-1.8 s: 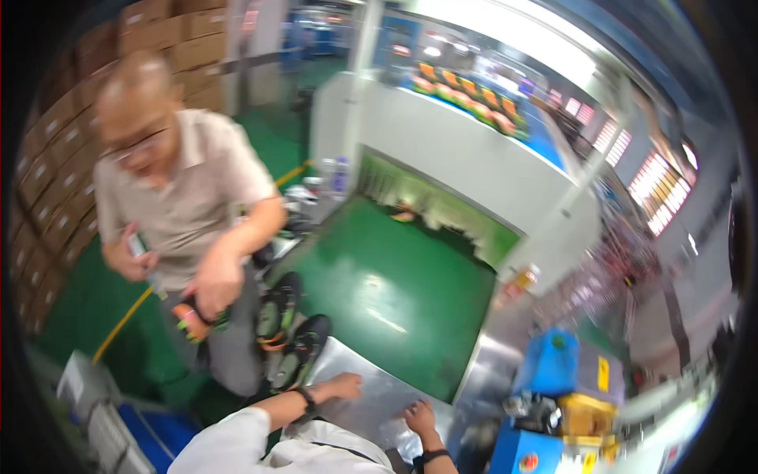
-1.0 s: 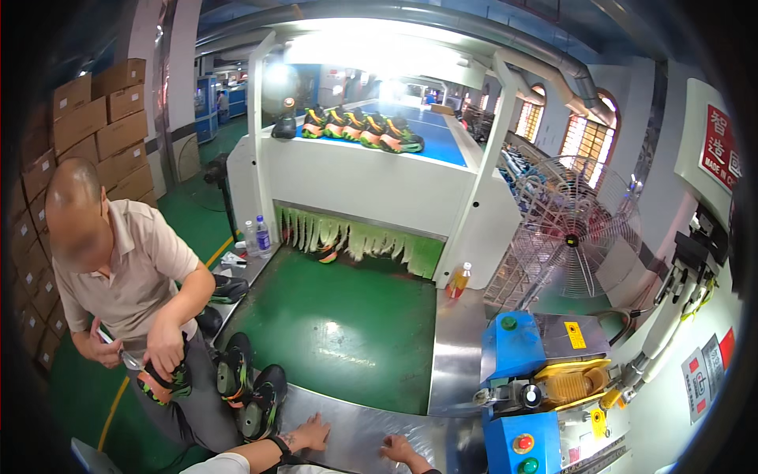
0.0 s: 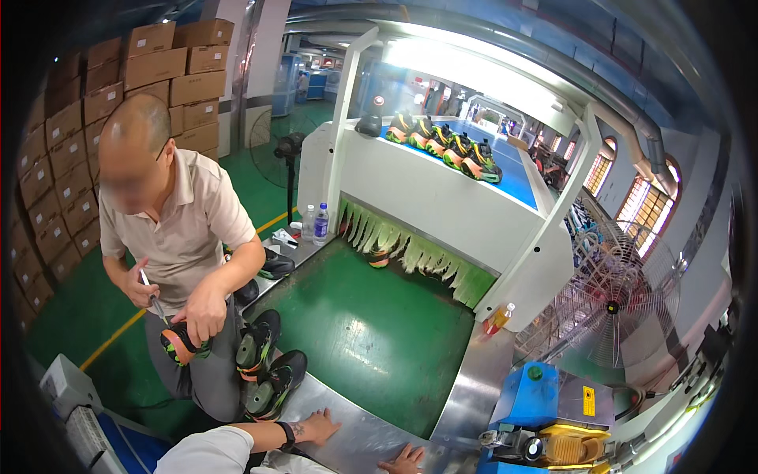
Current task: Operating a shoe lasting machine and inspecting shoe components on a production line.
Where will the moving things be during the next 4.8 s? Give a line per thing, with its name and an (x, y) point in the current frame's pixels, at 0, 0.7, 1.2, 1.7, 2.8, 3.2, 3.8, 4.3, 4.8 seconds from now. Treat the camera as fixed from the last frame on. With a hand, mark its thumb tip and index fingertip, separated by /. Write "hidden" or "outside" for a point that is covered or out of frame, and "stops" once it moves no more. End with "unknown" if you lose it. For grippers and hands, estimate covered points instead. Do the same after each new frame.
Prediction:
black sneaker with green and orange trim: (379, 258) (379, 258) (379, 258) (379, 258) (379, 258) (379, 258) (369, 309) (460, 412) hidden
left hand: (321, 439)/(341, 421) (331, 435)/(336, 424) (346, 428)/(345, 425) (321, 443)/(323, 438) (362, 353)/(365, 344) (343, 315)/(341, 301) (340, 316)/(338, 303) (433, 400)/(458, 406) outside
right hand: (377, 465)/(403, 448) (390, 461)/(422, 443) (406, 456)/(419, 449) (386, 465)/(414, 451) (383, 460)/(408, 454) (389, 296)/(400, 284) (385, 326)/(395, 333) (419, 455)/(442, 461) unknown

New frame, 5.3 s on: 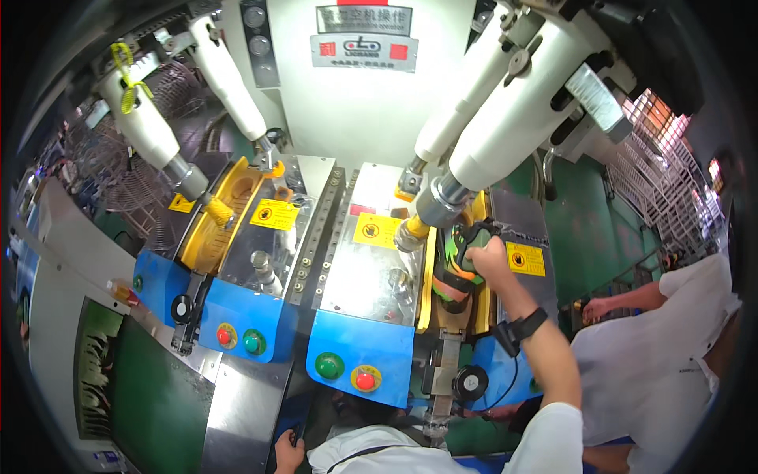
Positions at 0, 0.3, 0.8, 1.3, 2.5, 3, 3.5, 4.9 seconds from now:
black sneaker with green and orange trim: (459, 263) (451, 262) (452, 267) (422, 275) stops
black sneaker with green and orange trim: hidden hidden hidden hidden (107, 367) (124, 358) (151, 447) (213, 224)
left hand: (303, 441)/(293, 431) (292, 443)/(286, 435) (288, 415)/(285, 407) (279, 435)/(277, 427) (161, 419)/(153, 420) (161, 421)/(152, 421) (152, 416)/(176, 422) (262, 411)/(254, 399)
right hand: (467, 251)/(476, 244) (455, 272)/(468, 257) (451, 279)/(467, 255) (276, 382)/(276, 352) (138, 370)/(136, 361) (131, 357)/(129, 344) (167, 439)/(139, 428) (241, 202)/(250, 199)

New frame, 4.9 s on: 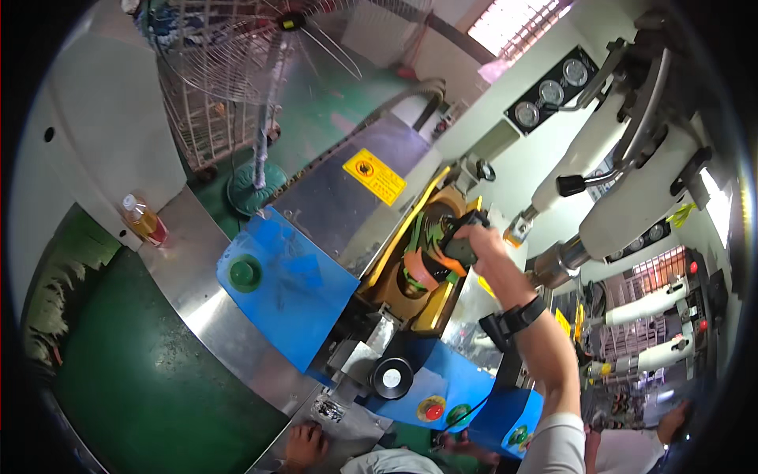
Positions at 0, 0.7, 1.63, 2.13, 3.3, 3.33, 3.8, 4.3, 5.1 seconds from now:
black sneaker with green and orange trim: (434, 249) (454, 266) (457, 256) stops
black sneaker with green and orange trim: (59, 346) (59, 346) (59, 346) (59, 346) (113, 405) (130, 414) outside outside (526, 461)
left hand: (327, 442)/(321, 428) (333, 438)/(328, 424) (307, 461)/(279, 445) (273, 456)/(265, 450) (142, 437)/(128, 433) (142, 436)/(129, 433) outside/(222, 444) outside outside/(499, 455)
right hand: (460, 235)/(462, 233) (451, 238)/(467, 243) outside/(403, 471) outside/(346, 466) (121, 409)/(114, 385) (140, 420)/(135, 398) outside outside outside

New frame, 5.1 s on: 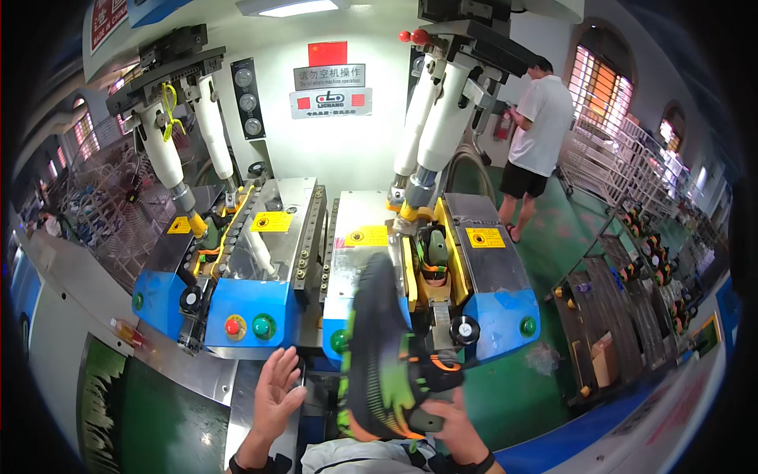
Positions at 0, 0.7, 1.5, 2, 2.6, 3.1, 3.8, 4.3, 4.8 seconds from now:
black sneaker with green and orange trim: (434, 255) (437, 254) (312, 427) (266, 471) (251, 458) hidden hidden hidden (222, 426)
black sneaker with green and orange trim: (391, 361) (528, 337) (433, 253) (429, 258) (435, 246) stops
left hand: (303, 390)/(280, 348) (434, 244)/(423, 237) (296, 469)/(281, 442) outside/(247, 469) outside (353, 120)/(341, 84) (400, 39)/(399, 32) (395, 25)/(391, 23) (312, 383)/(310, 375)
right hand: (412, 419)/(418, 394) (540, 328)/(539, 314) (439, 242)/(441, 239) (431, 252)/(440, 244) (459, 175)/(469, 160) (450, 151)/(460, 166) (448, 152)/(454, 166) (461, 148)/(461, 160) (337, 322)/(344, 288)

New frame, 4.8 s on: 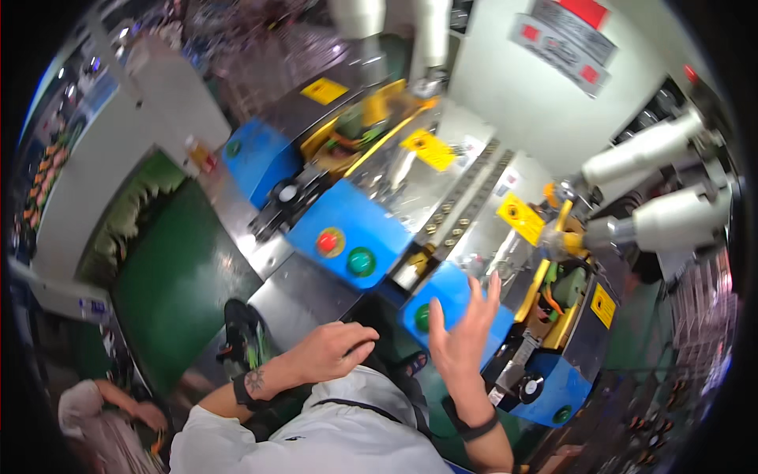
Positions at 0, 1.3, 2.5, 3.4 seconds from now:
black sneaker with green and orange trim: (352, 130) (361, 127) (199, 393) hidden
left hand: (370, 348)/(374, 339) (363, 136)/(369, 124) (218, 414)/(198, 410) (178, 293)/(172, 284)
right hand: (440, 305)/(474, 277) (389, 410)/(391, 402) (331, 383)/(332, 376) (166, 191)/(169, 186)

